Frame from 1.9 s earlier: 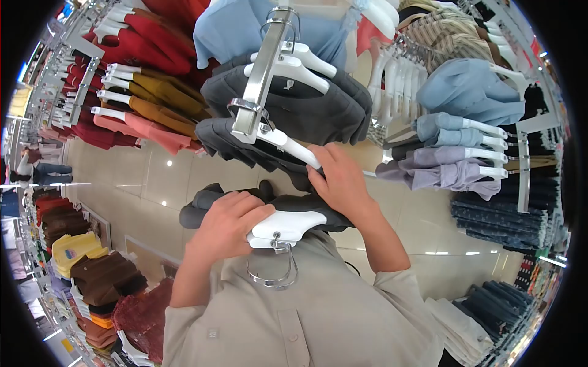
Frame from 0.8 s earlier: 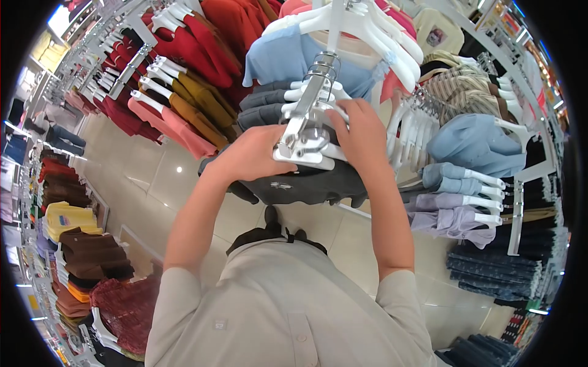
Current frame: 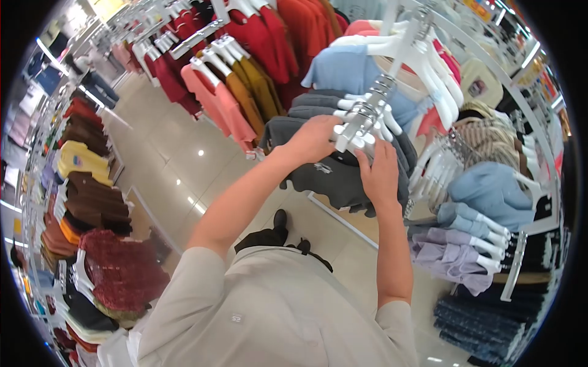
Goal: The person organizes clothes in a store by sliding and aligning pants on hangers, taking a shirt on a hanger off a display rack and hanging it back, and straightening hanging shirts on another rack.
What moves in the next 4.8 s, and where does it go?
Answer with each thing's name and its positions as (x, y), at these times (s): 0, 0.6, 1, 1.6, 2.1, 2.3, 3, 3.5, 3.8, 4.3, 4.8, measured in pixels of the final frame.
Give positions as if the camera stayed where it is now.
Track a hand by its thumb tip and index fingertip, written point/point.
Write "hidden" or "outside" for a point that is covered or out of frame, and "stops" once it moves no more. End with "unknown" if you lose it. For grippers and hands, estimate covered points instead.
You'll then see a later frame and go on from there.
left hand: (340, 145)/(343, 125) (284, 197)/(287, 182) (189, 274)/(186, 276) (180, 250)/(183, 252) (161, 235)/(164, 238) (159, 218)/(162, 221) (142, 188)/(143, 191) (130, 154)/(132, 157) (131, 165)/(132, 168) (125, 138)/(127, 141) (128, 112)/(129, 115)
right hand: (359, 152)/(375, 136) (327, 214)/(333, 198) (277, 253)/(281, 255) (240, 228)/(245, 229) (233, 198)/(238, 199) (219, 172)/(223, 175) (209, 166)/(214, 166) (169, 133)/(172, 135) (174, 134)/(177, 136) (164, 106)/(167, 108) (166, 99)/(167, 101)

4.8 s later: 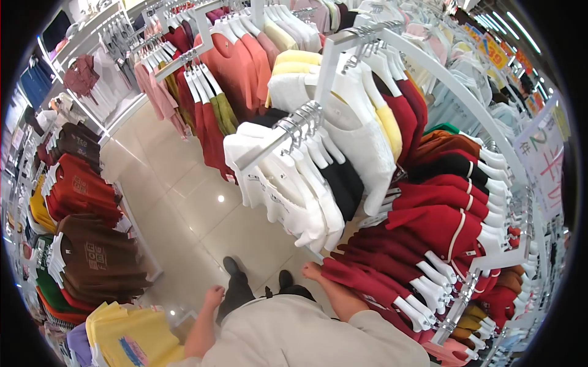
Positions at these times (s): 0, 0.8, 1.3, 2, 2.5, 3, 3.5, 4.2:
rust-red shirt on white hanger: (210, 133) (210, 133) (210, 133) (223, 131) (206, 124) (197, 134) (200, 145) (204, 140)
dark red shirt on white hanger: (219, 121) (219, 121) (219, 121) (219, 121) (219, 121) (212, 110) (202, 125) (205, 120)
olive green shirt on white hanger: (223, 112) (223, 112) (223, 112) (223, 112) (223, 112) (223, 112) (209, 94) (194, 89)
left hand: (222, 288)/(223, 288) (184, 221)/(186, 223) (174, 100)/(176, 97) (206, 67)/(207, 62) (186, 80)/(190, 73) (179, 81)/(182, 72) (180, 87)/(184, 83) (183, 82)/(187, 76)
right hand: (301, 271)/(303, 273) (248, 224)/(254, 231) (196, 104)/(199, 100) (221, 72)/(226, 65) (196, 90)/(201, 81) (200, 100)/(204, 94) (206, 94)/(213, 85) (212, 87)/(218, 79)

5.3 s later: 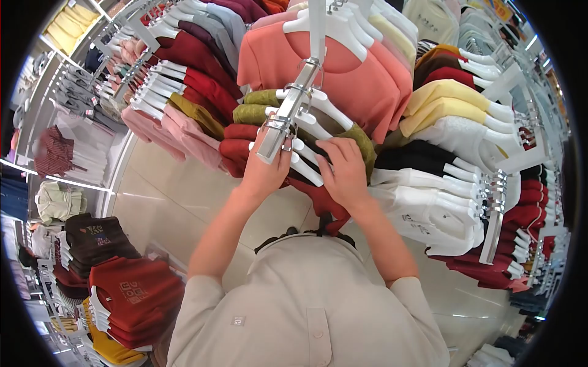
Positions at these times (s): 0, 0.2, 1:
dark red shirt on white hanger: (308, 165) (307, 159) (300, 138)
right hand: (320, 158)/(322, 144) (304, 158)/(307, 145) (313, 133)/(318, 124)

